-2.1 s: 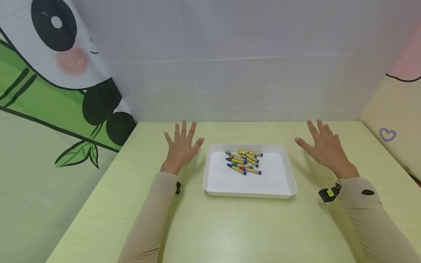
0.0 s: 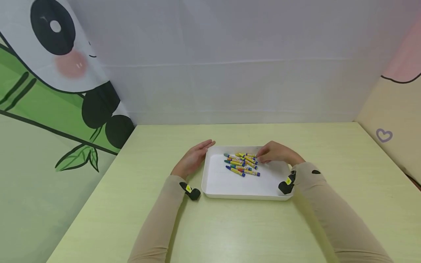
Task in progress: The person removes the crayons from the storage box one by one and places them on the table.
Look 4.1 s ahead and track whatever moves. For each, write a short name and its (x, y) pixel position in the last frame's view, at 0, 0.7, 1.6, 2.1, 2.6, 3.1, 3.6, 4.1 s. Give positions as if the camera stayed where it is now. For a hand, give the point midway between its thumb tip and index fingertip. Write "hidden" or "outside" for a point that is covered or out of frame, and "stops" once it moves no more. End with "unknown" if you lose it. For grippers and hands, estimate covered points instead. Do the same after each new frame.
yellow crayon: (250, 159) (249, 159) (249, 158) (250, 154) (258, 147) (268, 146) (283, 150) (291, 159)
right hand: (252, 159) (249, 162) (248, 162) (252, 157) (258, 151) (268, 150) (281, 155) (290, 164)

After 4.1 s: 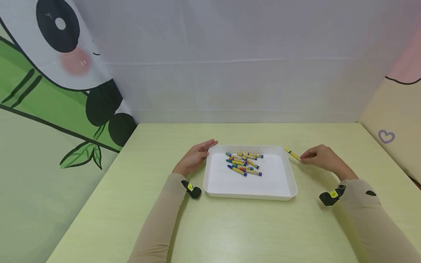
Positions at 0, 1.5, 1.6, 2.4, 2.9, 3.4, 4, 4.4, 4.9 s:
yellow crayon: (294, 156) (298, 164) stops
right hand: (292, 161) (298, 167) (298, 168) (298, 166) (298, 160) (290, 154) (274, 151) (264, 153) (255, 158)

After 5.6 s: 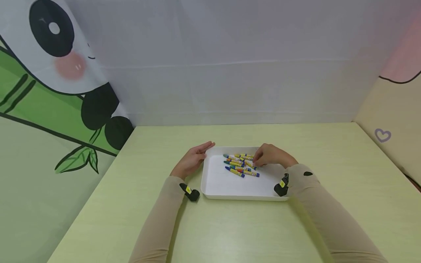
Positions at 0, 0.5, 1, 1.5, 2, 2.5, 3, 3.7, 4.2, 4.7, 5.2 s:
yellow crayon: (249, 164) (249, 164) (249, 163) (250, 161) (250, 160) (251, 158) (256, 153) (274, 147) (285, 148) (291, 151) (297, 156)
right hand: (248, 164) (247, 166) (248, 165) (249, 164) (250, 162) (251, 160) (258, 156) (274, 151) (285, 152) (292, 156) (297, 160)

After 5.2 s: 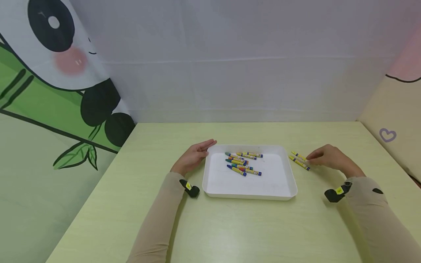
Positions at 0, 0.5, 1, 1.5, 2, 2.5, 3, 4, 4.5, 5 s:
right hand: (300, 161) (303, 164) (302, 165) (302, 164) (299, 158) (292, 151) (281, 150) (260, 160) (253, 165) (251, 169)

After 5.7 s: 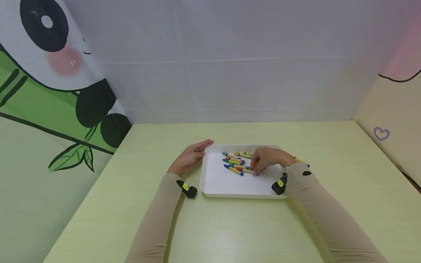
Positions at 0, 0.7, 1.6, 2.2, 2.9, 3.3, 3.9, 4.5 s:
red crayon in yellow wrapper: (247, 171) (248, 168) (250, 165) (252, 165) (258, 167) (268, 163) (281, 162) (293, 163)
right hand: (247, 171) (249, 169) (251, 166) (253, 166) (259, 168) (268, 166) (281, 165) (291, 166)

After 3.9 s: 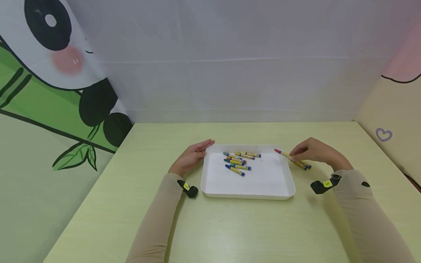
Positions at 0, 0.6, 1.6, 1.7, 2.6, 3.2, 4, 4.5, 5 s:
red crayon in yellow wrapper: (284, 154) (295, 156) (304, 159) (304, 159) (305, 161) stops
right hand: (284, 157) (293, 159) (303, 162) (304, 163) (305, 165) (305, 164) (301, 157) (294, 153) (280, 150)

